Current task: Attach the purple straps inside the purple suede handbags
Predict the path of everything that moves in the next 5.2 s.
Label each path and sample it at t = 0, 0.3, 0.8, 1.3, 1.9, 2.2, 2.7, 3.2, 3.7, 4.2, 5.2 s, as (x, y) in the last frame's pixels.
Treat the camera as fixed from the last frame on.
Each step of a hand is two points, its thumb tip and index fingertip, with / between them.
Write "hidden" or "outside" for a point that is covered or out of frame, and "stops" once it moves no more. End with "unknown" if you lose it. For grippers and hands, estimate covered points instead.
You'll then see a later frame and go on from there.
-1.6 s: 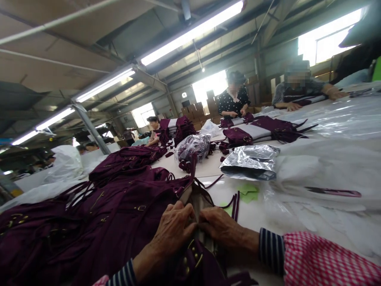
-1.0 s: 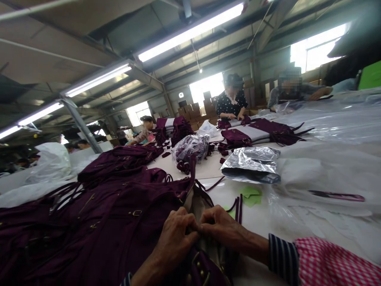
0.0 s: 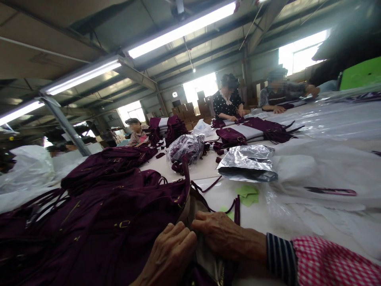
purple suede handbag with beige lining: (128, 245) (127, 243) (127, 244) (124, 247) (120, 251) (119, 253) (118, 253) (118, 260) (126, 254) (122, 259) (121, 258)
small green paper square: (228, 212) (228, 212) (228, 212) (225, 210) (202, 213) hidden hidden hidden hidden hidden hidden
right hand: (205, 235)/(199, 236) (202, 241)/(196, 238) (205, 226)/(200, 225) (229, 210)/(227, 209) (198, 208)/(200, 204) (189, 225)/(185, 222) (183, 213)/(179, 209) (186, 213)/(181, 210) (190, 236)/(189, 232) (186, 230)/(185, 227) (186, 231)/(188, 228)

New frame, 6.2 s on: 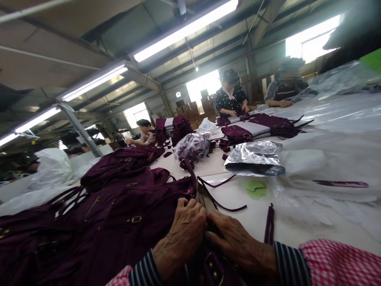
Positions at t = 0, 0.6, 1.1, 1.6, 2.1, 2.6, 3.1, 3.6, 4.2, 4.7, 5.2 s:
purple suede handbag with beige lining: (140, 243) (153, 199) (153, 202) (160, 214) (159, 215) (160, 218) (159, 217) (158, 219) (143, 230) (144, 228) (145, 224)
left hand: (204, 219)/(204, 224) (198, 202)/(204, 205) (193, 205)/(194, 213) (193, 205)/(196, 212) (193, 205)/(197, 210) (194, 205)/(196, 209) (193, 204)/(196, 211) (193, 204)/(196, 209) (190, 201)/(190, 208) stops
right hand: (206, 235)/(208, 233) (202, 250)/(208, 242) (205, 250)/(213, 244) (287, 210)/(288, 214) (277, 226)/(290, 243) (303, 249)/(318, 265) (291, 223)/(302, 235) (292, 230)/(302, 241) (207, 220)/(209, 224) (206, 219)/(207, 222) (204, 219)/(206, 220)

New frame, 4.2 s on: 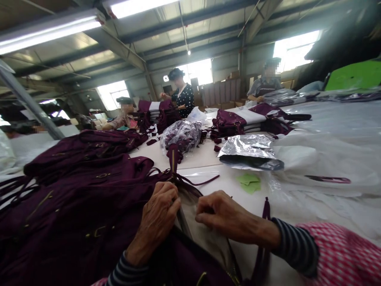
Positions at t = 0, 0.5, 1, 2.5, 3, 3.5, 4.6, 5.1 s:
purple suede handbag with beige lining: (113, 241) (115, 238) (116, 231) hidden hidden (115, 203) (123, 234) (122, 238)
rolled purple strap with white band: hidden hidden hidden (171, 154) (174, 152) (177, 155) (221, 190) (218, 189)
right hand: (200, 220)/(202, 225) (197, 218)/(199, 221) (196, 217)/(198, 219) (173, 164)/(173, 163) (179, 163)/(172, 160) (187, 168)/(184, 170) (253, 210)/(261, 221) (240, 213)/(240, 216)

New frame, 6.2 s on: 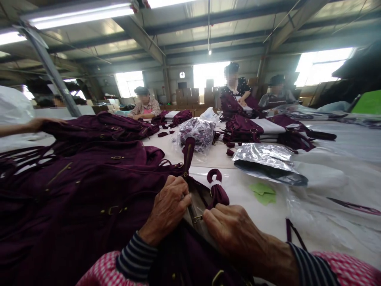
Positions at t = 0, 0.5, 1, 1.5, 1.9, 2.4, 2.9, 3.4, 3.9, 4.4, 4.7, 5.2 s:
purple suede handbag with beige lining: (131, 222) (127, 226) (128, 227) (128, 227) (126, 228) (127, 226) (119, 229) (117, 229) (117, 230) (120, 226) (118, 223) (117, 219)
left hand: (190, 193)/(188, 201) (189, 196)/(188, 202) (189, 195)/(188, 201) (191, 193)/(192, 202) (187, 201)/(191, 202) (188, 200)/(190, 202) (187, 197)/(190, 198) (186, 203)/(191, 200) stops
right hand: (210, 218)/(211, 232) (200, 211)/(204, 223) (198, 210)/(202, 221) (198, 206)/(196, 210) (195, 205)/(190, 202) (198, 203)/(192, 203) (197, 205)/(195, 209) (197, 204)/(193, 206) (198, 204)/(197, 211) (197, 205)/(195, 209) (198, 205)/(195, 211) (197, 207)/(193, 208)

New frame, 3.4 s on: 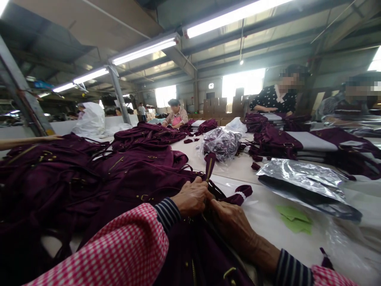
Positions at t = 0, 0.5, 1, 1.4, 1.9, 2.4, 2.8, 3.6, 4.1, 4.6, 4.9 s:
purple suede handbag with beige lining: (149, 211) (149, 212) (151, 210) (150, 207) (149, 204) (153, 203) (157, 204) (154, 203) stops
left hand: (203, 206)/(209, 205) (204, 206)/(206, 206) (203, 205)/(206, 204) (205, 204)/(206, 202) (206, 205)/(206, 201) (207, 205)/(205, 204) (215, 195)/(211, 195) (209, 192)/(212, 187) (208, 193)/(211, 191) (207, 206)/(211, 207) (211, 205)/(210, 205)
right hand: (214, 210)/(210, 211) (215, 210)/(213, 216) (214, 211)/(212, 215) (215, 212)/(211, 216) (214, 213)/(210, 213) (214, 213)/(211, 210) (217, 214)/(216, 214) (212, 210)/(205, 209) (211, 208)/(209, 211) (211, 204)/(212, 204) (221, 210)/(220, 211)

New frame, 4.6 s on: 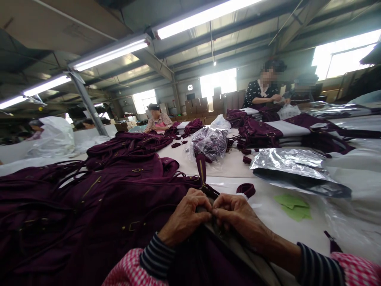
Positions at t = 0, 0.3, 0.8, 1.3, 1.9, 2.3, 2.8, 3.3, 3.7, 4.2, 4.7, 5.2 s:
left hand: (209, 216)/(214, 216) (213, 214)/(212, 215) (219, 221)/(216, 221) (217, 217)/(213, 217) (213, 210)/(209, 210) (215, 210)/(212, 218) (212, 204)/(210, 209) (212, 203)/(211, 210) (212, 204)/(210, 210) (212, 205)/(211, 211) (212, 204)/(210, 209) (213, 209)/(211, 213)
right hand: (213, 213)/(214, 213) (225, 218)/(224, 219) (214, 205)/(219, 214) (211, 203)/(215, 207) (214, 194)/(214, 203) (212, 198)/(213, 207) (210, 201)/(209, 206) (210, 200)/(212, 210) (210, 200)/(212, 211) (211, 201)/(214, 207) (210, 201)/(214, 207) (208, 205)/(213, 213)

